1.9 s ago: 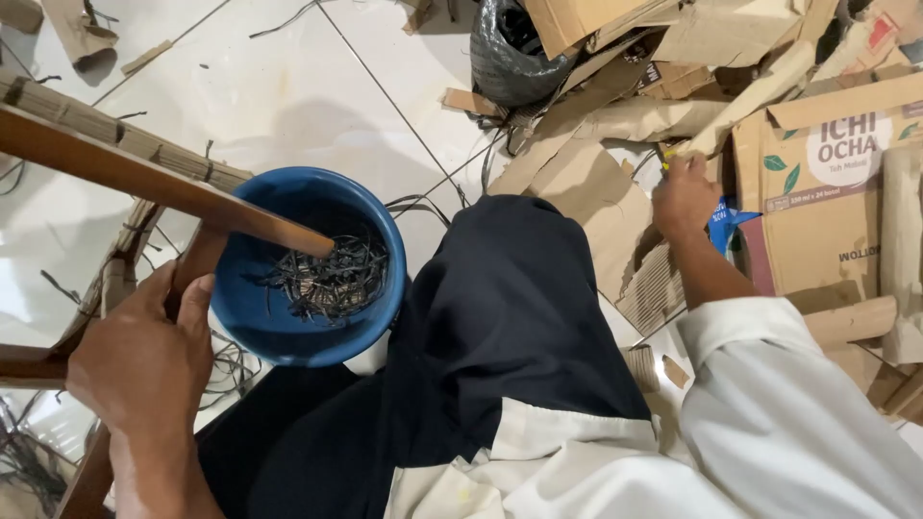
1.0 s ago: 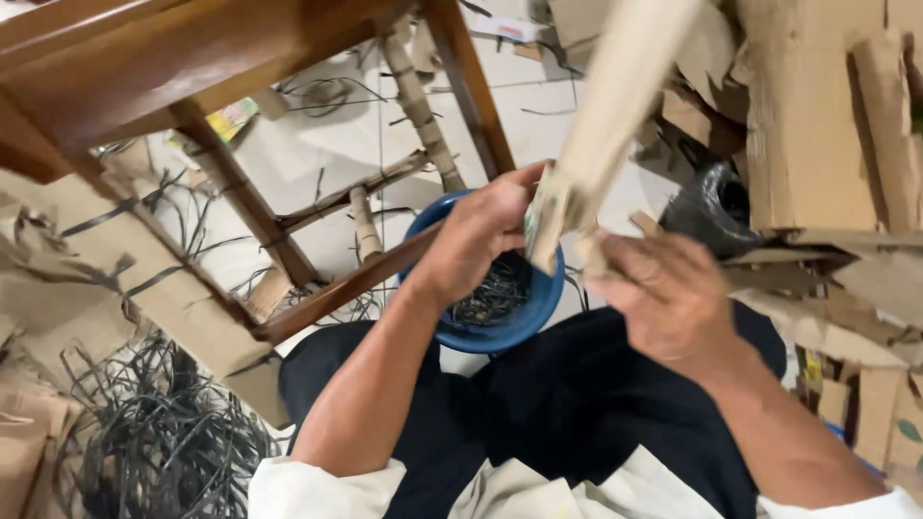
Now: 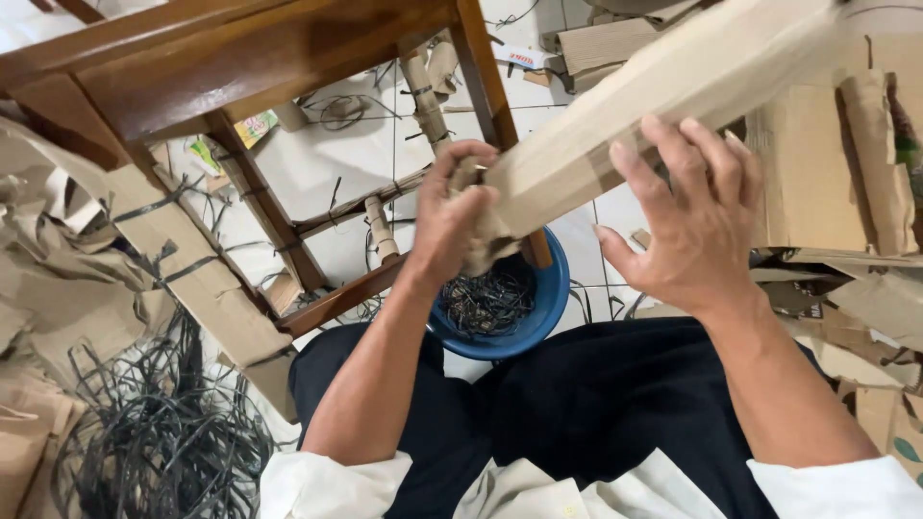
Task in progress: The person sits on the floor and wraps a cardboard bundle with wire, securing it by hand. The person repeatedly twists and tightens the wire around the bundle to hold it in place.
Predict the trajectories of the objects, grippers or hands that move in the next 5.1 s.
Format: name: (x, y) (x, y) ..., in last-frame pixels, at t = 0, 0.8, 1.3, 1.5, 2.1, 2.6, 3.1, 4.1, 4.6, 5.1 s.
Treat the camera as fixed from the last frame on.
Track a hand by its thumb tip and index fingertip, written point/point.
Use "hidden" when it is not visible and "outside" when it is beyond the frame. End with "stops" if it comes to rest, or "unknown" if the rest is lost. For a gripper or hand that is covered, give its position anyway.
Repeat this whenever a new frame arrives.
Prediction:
long folded cardboard piece: (649, 115) (565, 173) (509, 134) (509, 135) (500, 146) (500, 142) (500, 144) (502, 143) (508, 139) (509, 137)
wooden chair: (274, 137) (274, 137) (274, 137) (274, 137) (305, 141) (294, 141) stops
left hand: (489, 197)/(489, 160) (406, 122)/(399, 85) (481, 139)/(451, 138) (496, 143)/(462, 143) (504, 152)/(490, 153) (510, 155)/(472, 158) (509, 159)/(486, 173) (520, 158)/(491, 176) (511, 157)/(478, 191) (488, 144)/(478, 189)
right hand: (593, 227)/(622, 146) (612, 172)/(600, 188) (574, 123)/(567, 137) (572, 105)/(576, 124) (517, 157)/(508, 153) (504, 196)/(503, 171) (508, 230)/(520, 170) (515, 225)/(507, 189) (523, 230)/(520, 180) (521, 219)/(525, 170)

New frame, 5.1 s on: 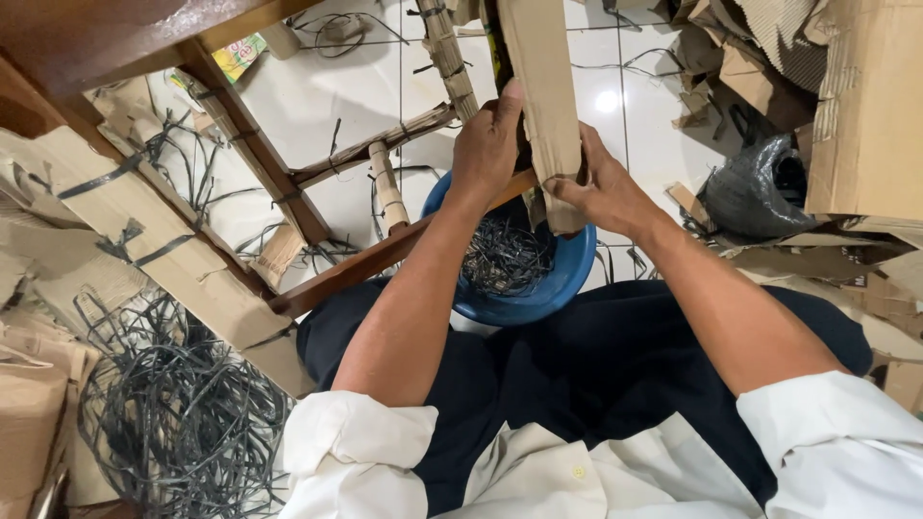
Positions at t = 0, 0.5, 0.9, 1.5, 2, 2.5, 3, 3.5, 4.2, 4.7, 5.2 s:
long folded cardboard piece: (542, 79) (542, 83) (541, 86) (546, 82) (542, 83) (532, 79) (543, 83) (548, 78) (557, 72) (587, 62) (578, 74)
wooden chair: (265, 101) (264, 106) (263, 108) (316, 84) (323, 85) (294, 89) (288, 89) (279, 93) (282, 85) (286, 82) (301, 73)
left hand: (517, 91)/(501, 146) (535, 98)/(525, 135) (531, 104)/(489, 102) (565, 116)/(509, 134) (569, 119)/(507, 137) (545, 103)/(484, 101) (535, 96)/(510, 116) (495, 75)/(477, 103) (505, 76)/(501, 92) (509, 52)/(508, 59) (569, 75)/(580, 75)
right hand: (551, 184)/(559, 120) (544, 165)/(566, 102) (530, 180)/(555, 101) (545, 158)/(556, 112) (551, 163)/(551, 141) (548, 180)/(559, 121) (548, 179)/(569, 117) (565, 142)/(552, 112) (546, 154)/(571, 98) (562, 137)/(602, 73) (651, 102)/(559, 99)

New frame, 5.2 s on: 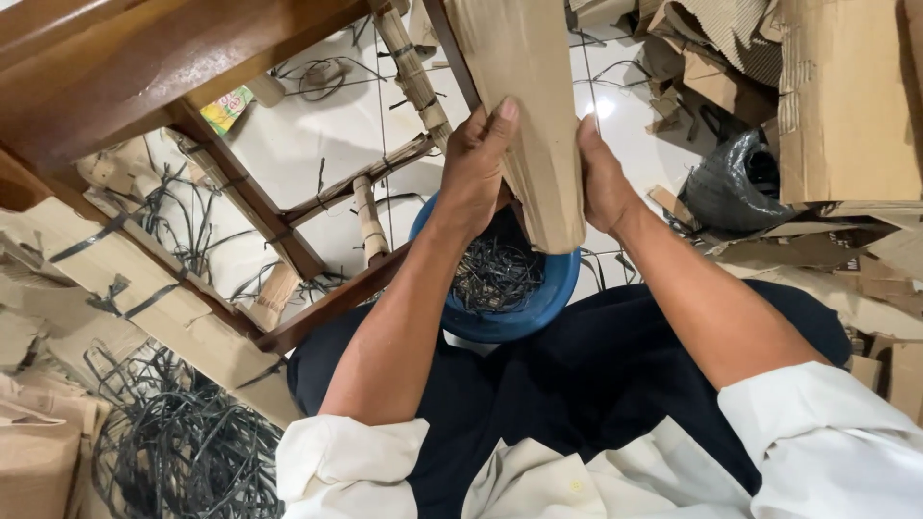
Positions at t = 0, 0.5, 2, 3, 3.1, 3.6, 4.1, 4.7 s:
long folded cardboard piece: (526, 101) (534, 93) (599, 146) (596, 139) (587, 147) (558, 132) (503, 117) (485, 119)
left hand: (515, 104)/(529, 101) (516, 94)/(490, 122) (569, 128)/(552, 162) (571, 153)/(551, 176) (574, 150)/(545, 184) (554, 135)/(539, 125) (481, 112)/(471, 145) (483, 95)/(471, 130)
right hand: (595, 120)/(516, 124) (583, 125)/(556, 94) (719, 52)/(670, 54) (670, 73)/(625, 83) (647, 79)/(610, 91) (624, 82)/(576, 134) (549, 54)/(505, 76) (522, 82)/(509, 117)

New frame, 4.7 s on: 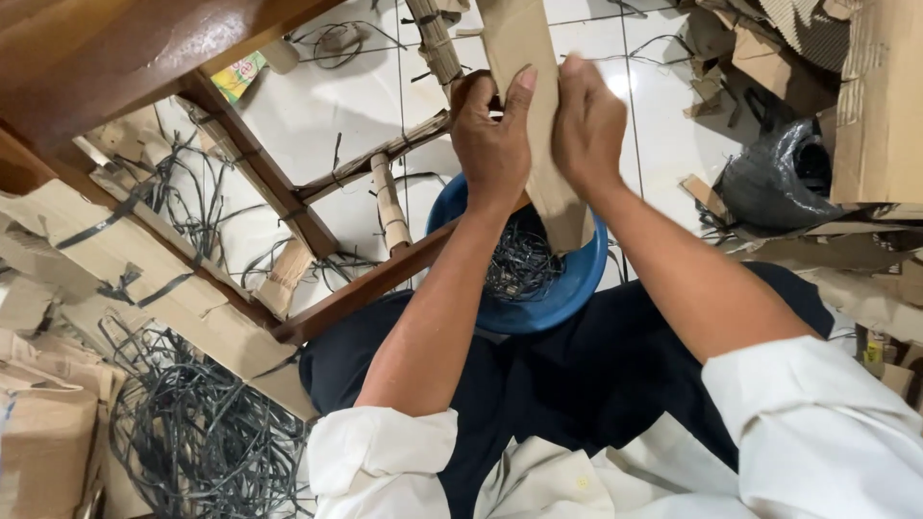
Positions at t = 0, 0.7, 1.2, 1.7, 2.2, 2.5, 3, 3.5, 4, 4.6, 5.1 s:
long folded cardboard piece: (526, 101) (545, 90) (537, 72) (546, 86) (543, 88) (536, 95) (538, 92) (536, 95) (549, 138) (553, 148) (555, 158)
wooden chair: (267, 115) (269, 114) (266, 103) (260, 102) (273, 118) (269, 129) (268, 131) (267, 136) (297, 179) (313, 169) (322, 176)
left hand: (528, 74)/(511, 113) (550, 73)/(505, 93) (557, 70)/(531, 71) (550, 70)/(530, 73) (546, 72)/(529, 81) (554, 83)/(528, 107) (563, 97)/(515, 158) (563, 99)/(508, 133) (575, 229)/(539, 227) (564, 211)/(556, 204) (573, 203)/(563, 199)
right hand: (573, 60)/(552, 99) (576, 90)/(576, 140) (584, 72)/(567, 84) unknown

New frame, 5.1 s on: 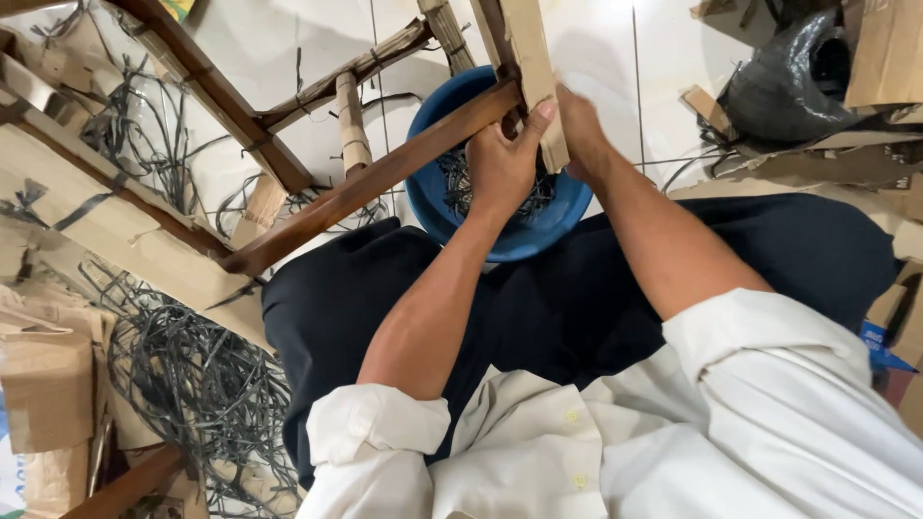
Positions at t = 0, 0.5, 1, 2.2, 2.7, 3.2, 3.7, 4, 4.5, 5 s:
long folded cardboard piece: (531, 50) (530, 48) (528, 17) (529, 30) (530, 56) (531, 64) (528, 60) (528, 57) (523, 30) (523, 24)
wooden chair: (238, 65) (227, 61) (213, 39) (220, 40) (238, 67) (248, 69) (246, 67) (247, 63) (232, 40) (223, 37)
blue plastic bowl of ties: (499, 164) (499, 164) (499, 164) (499, 164) (501, 164) (552, 151) stops
black plastic tie strip: hidden hidden (626, 26) (608, 31) hidden hidden hidden hidden hidden hidden
black plastic tie strip: hidden hidden hidden hidden hidden hidden hidden hidden (663, 38) (676, 11)
left hand: (550, 104)/(542, 104) (552, 109)/(537, 106) (548, 104)/(535, 97) (551, 102)/(535, 91) (545, 105)/(534, 94) (541, 105)/(528, 89) (541, 106)/(528, 92) (540, 107)/(529, 89) (544, 103)/(530, 86) (545, 106)/(531, 94)
right hand: (559, 59)/(533, 85) (507, 132)/(501, 135) (622, 49)/(618, 63) (602, 52)/(590, 65) (565, 163)/(560, 159) (589, 157)/(576, 161) (496, 175)/(503, 168) (522, 140)/(527, 144) (672, 13)/(674, 23) outside

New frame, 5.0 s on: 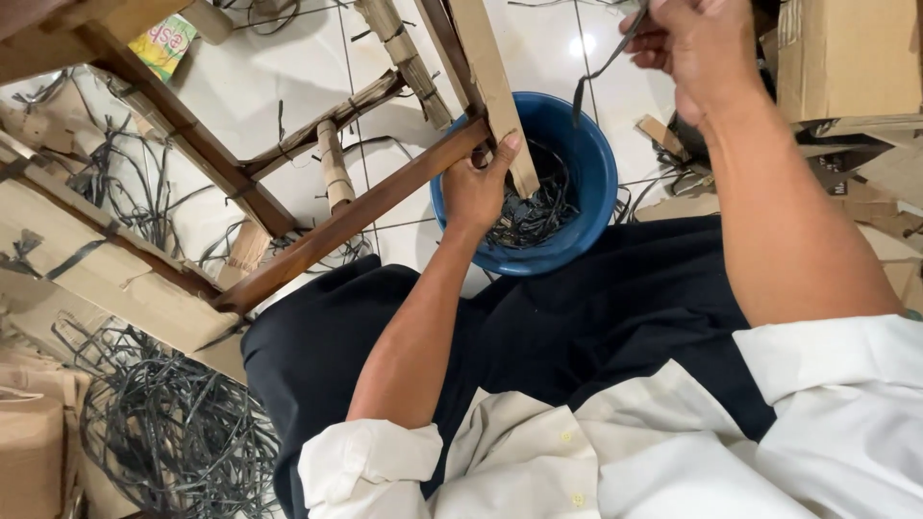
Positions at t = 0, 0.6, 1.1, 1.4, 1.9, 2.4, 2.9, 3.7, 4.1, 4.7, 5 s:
wooden chair: (216, 94) (214, 92) (205, 87) (202, 87) (196, 89) (192, 103) (195, 112) (199, 107) stops
black plastic tie strip: (617, 52) (562, 69) (529, 101) (529, 93) (520, 133) (528, 125) (524, 129) (524, 130) (530, 132) (535, 114) (529, 132)
left hand: (514, 138)/(501, 129) (514, 138)/(498, 133) (513, 139)/(502, 120) (513, 140)/(506, 125) (513, 121)/(495, 157) (513, 134)/(495, 158) (509, 153)/(501, 195) (507, 159)/(490, 189) (494, 203)/(503, 210) (520, 146)/(531, 121) (526, 143)/(530, 127)
right hand: outside/(639, 9) (572, 62)/(572, 67) (525, 102)/(531, 110) (530, 99)/(537, 109) (525, 124)/(524, 135) (531, 127)/(526, 135) (534, 125)/(529, 137) (531, 122)/(524, 130) (536, 119)/(528, 127) (544, 132)/(540, 137) (544, 125)/(539, 125)

